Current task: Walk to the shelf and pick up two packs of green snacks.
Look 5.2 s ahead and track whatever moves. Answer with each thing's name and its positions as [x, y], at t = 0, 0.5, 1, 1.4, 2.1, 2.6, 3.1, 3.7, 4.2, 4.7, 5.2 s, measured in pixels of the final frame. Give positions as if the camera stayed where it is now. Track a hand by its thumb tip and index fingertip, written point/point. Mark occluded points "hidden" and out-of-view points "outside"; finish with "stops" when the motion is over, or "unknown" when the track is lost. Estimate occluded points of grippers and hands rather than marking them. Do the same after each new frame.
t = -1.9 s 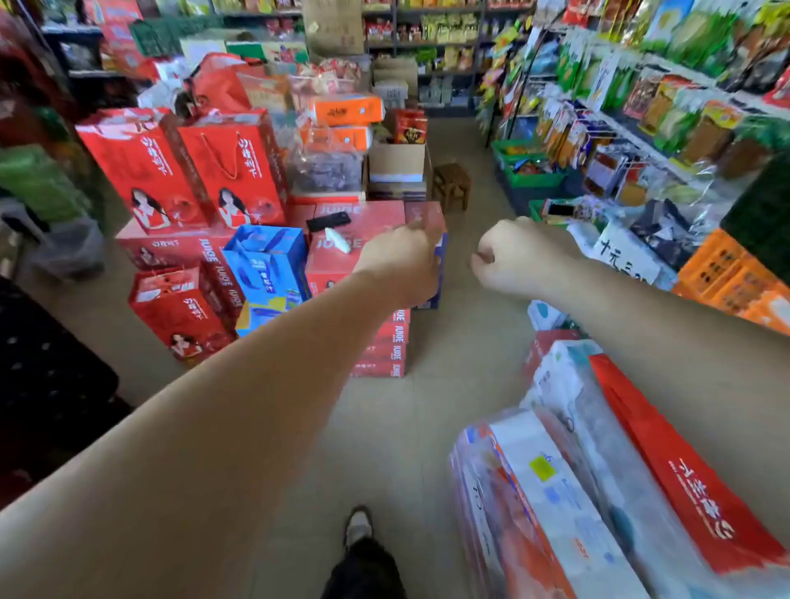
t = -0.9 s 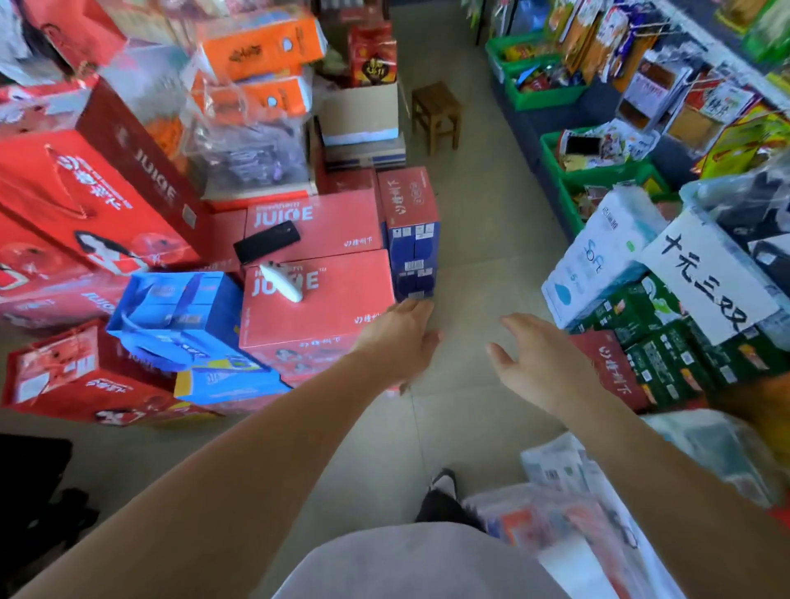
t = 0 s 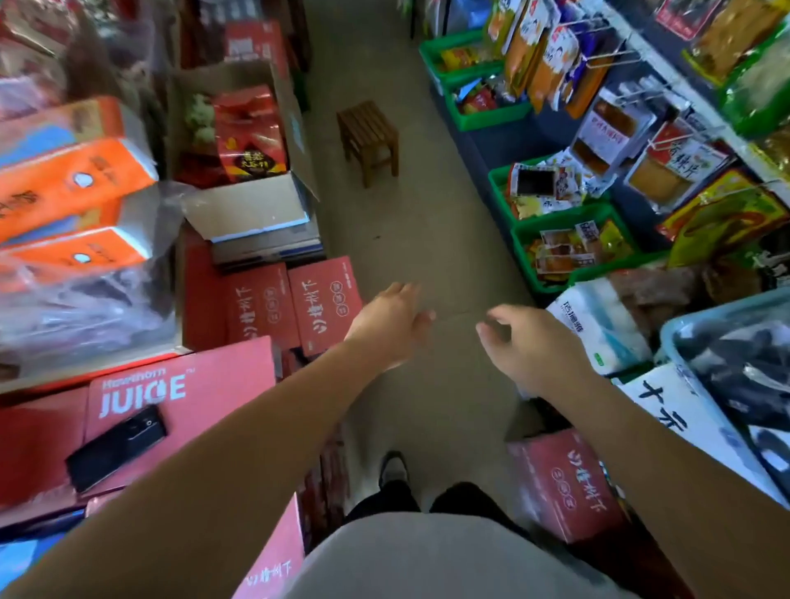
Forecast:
left hand: [428, 312]/[416, 291] [472, 157]/[459, 152] [433, 50]/[420, 48] outside outside outside outside outside outside outside outside
right hand: [480, 324]/[490, 310] [521, 152]/[525, 137] [469, 31]/[468, 23] outside outside outside outside outside outside outside outside

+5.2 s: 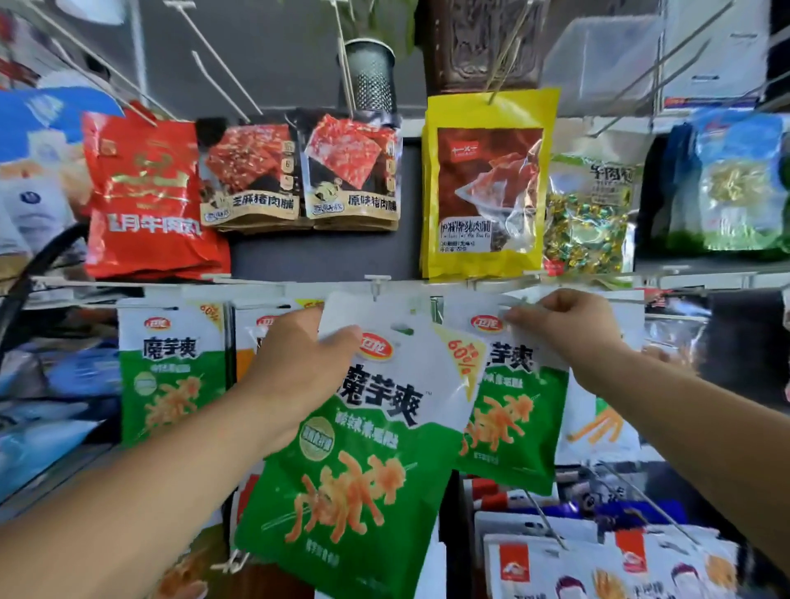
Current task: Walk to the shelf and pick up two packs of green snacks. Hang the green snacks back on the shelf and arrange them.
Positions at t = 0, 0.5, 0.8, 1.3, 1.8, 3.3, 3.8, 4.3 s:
green and white konjac snack pack: [364, 438] [375, 450] [214, 533] [4, 485] [30, 449] [152, 375] [155, 381] [155, 381]
green and white konjac snack pack: [509, 389] [532, 439] [362, 499] [98, 413] [105, 385] hidden hidden hidden
green-edged bamboo shoot pack: hidden hidden [372, 353] [372, 353] [372, 353] [372, 353] [372, 353] [390, 382]
left hand: [356, 326]/[365, 332] [385, 337]/[380, 332] [224, 405]/[223, 407] outside [0, 340]/outside [139, 393]/[141, 365] [322, 382]/[322, 363] [367, 353]/[353, 358]
right hand: [505, 309]/[536, 320] [494, 304]/[504, 311] [293, 366]/[307, 380] [77, 297]/[87, 316] [77, 282]/[74, 295] [134, 375]/[140, 345] [323, 368]/[331, 363] [468, 346]/[469, 327]

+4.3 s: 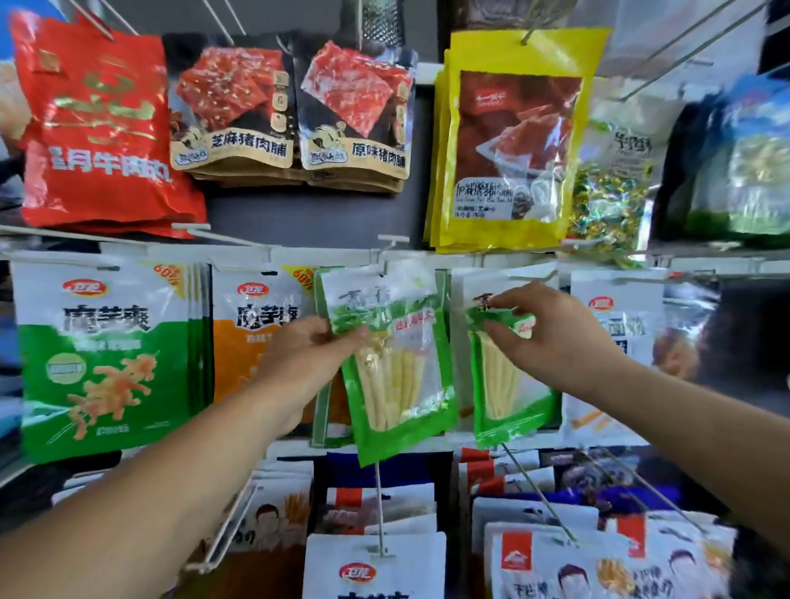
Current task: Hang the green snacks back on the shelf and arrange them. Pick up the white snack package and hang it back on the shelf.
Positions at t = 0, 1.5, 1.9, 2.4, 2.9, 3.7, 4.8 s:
green-edged bamboo shoot pack: [395, 361] [546, 354] [545, 338] [529, 353] [559, 360] [741, 370] [647, 340]
white spicy gluten strip pack: [611, 356] [753, 371] [578, 469] [480, 429] [492, 442] [651, 445] [405, 481]
left hand: [372, 327]/[354, 333] [582, 351]/[573, 343] [537, 349]/[531, 341] [466, 334]/[460, 331] [471, 327]/[475, 320] [614, 316]/[603, 312] [384, 328]/[393, 332]
right hand: [487, 324]/[486, 303] [770, 277]/outside [627, 287]/[598, 322] [535, 272]/[563, 270] [551, 276]/[552, 266] [699, 266]/[713, 273] [493, 329]/[500, 340]

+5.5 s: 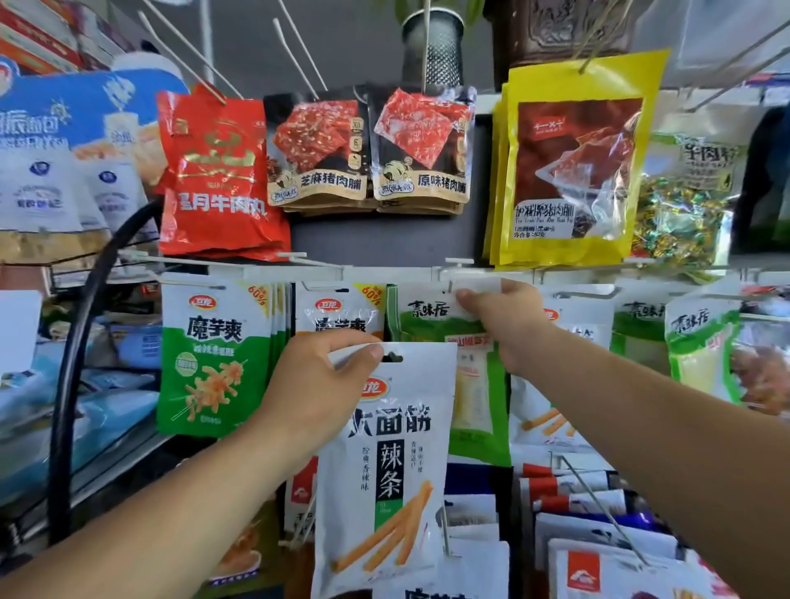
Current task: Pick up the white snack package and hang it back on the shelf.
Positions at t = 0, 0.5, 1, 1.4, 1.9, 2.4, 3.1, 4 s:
green-edged bamboo shoot pack: [451, 368] [518, 393] [780, 400] [751, 392] [732, 373] stops
white spicy gluten strip pack: [385, 469] [414, 480] [601, 449] [624, 467] [555, 459] [471, 482] [511, 457] [512, 486]
white spicy gluten strip pack: [562, 371] [562, 371] [562, 371] [562, 371] [562, 371] [558, 365] [616, 411] [511, 487]
left hand: [377, 342]/[385, 342] [417, 326]/[416, 313] [598, 326]/[599, 327] [618, 331]/[620, 332] [533, 355]/[548, 354] [454, 361]/[462, 354] [498, 341]/[485, 338] [475, 369]/[468, 351]
right hand: [455, 293]/[461, 291] [495, 303]/[504, 297] [771, 295]/[788, 299] [769, 291]/[783, 302] [651, 357]/[673, 337] [562, 308]/[593, 312] [636, 333]/[634, 315] [538, 369]/[525, 365]

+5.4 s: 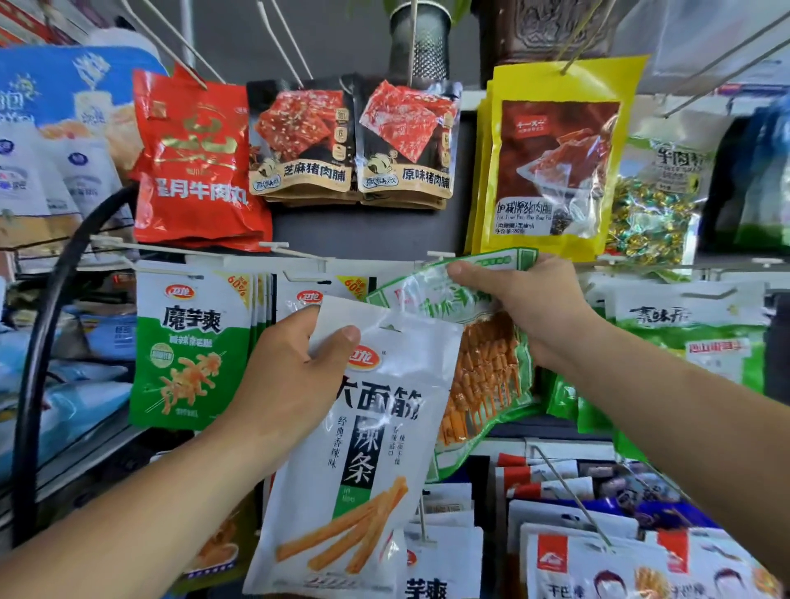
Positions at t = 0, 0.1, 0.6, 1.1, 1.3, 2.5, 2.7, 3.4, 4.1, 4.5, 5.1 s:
white spicy gluten strip pack: [358, 451] [362, 450] [437, 458] [441, 459] [406, 457] [325, 480] [319, 485] [281, 471] [281, 466] [355, 454] [384, 425]
white spicy gluten strip pack: [363, 453] [373, 455] [480, 459] [482, 459] [441, 457] [312, 482] [305, 492] [253, 476] [257, 465] [354, 452] [454, 363]
green-edged pack of brown skewers: [467, 361] [496, 365] [578, 369] [561, 368] [542, 351] stops
orange and white konjac snack pack: hidden hidden [442, 312] [442, 312] [442, 312] [415, 365] [423, 394] [269, 347] [294, 329] [326, 327] [326, 327]
left hand: [351, 327]/[361, 325] [360, 326]/[373, 325] [440, 333]/[450, 329] [440, 336]/[451, 337] [408, 337]/[418, 331] [308, 363]/[322, 355] [312, 374]/[320, 367] [255, 346]/[270, 327] [244, 349]/[258, 338] [332, 345]/[346, 328] [366, 313]/[382, 309]
right hand: [448, 270]/[483, 266] [483, 266]/[517, 265] [592, 269]/[624, 280] [584, 297]/[624, 281] [571, 323]/[581, 316] [446, 303]/[451, 296] [455, 295]/[468, 297] [310, 264]/[307, 280] [340, 299]/[359, 313] [396, 316]/[385, 325] [462, 262]/[453, 282]

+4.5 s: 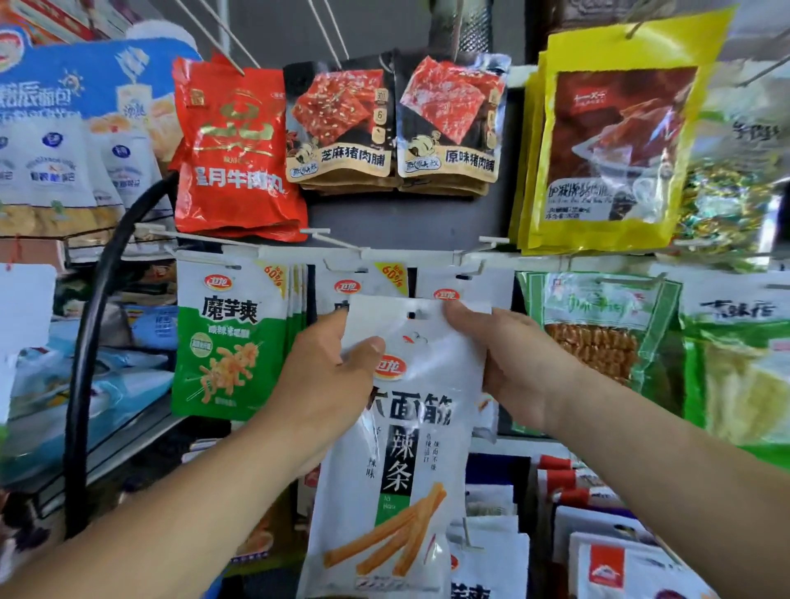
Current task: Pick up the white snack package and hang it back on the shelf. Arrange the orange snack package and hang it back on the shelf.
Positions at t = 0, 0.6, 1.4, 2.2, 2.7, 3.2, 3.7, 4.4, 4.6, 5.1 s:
white spicy gluten strip pack: [395, 451] [426, 421] [469, 388] [483, 361] [468, 353] [451, 362] stops
white spicy gluten strip pack: [402, 451] [508, 359] hidden [430, 370] hidden hidden hidden hidden hidden hidden
left hand: [377, 337]/[391, 319] [414, 303]/[430, 299] [454, 263]/[457, 267] [428, 329]/[412, 304] [427, 394]/[423, 378] outside outside outside outside outside
right hand: [444, 307]/[430, 316] [517, 249]/[507, 271] [560, 216]/[535, 258] [462, 391]/[461, 334] [456, 385]/[455, 347] [633, 565]/[642, 594] outside outside outside outside

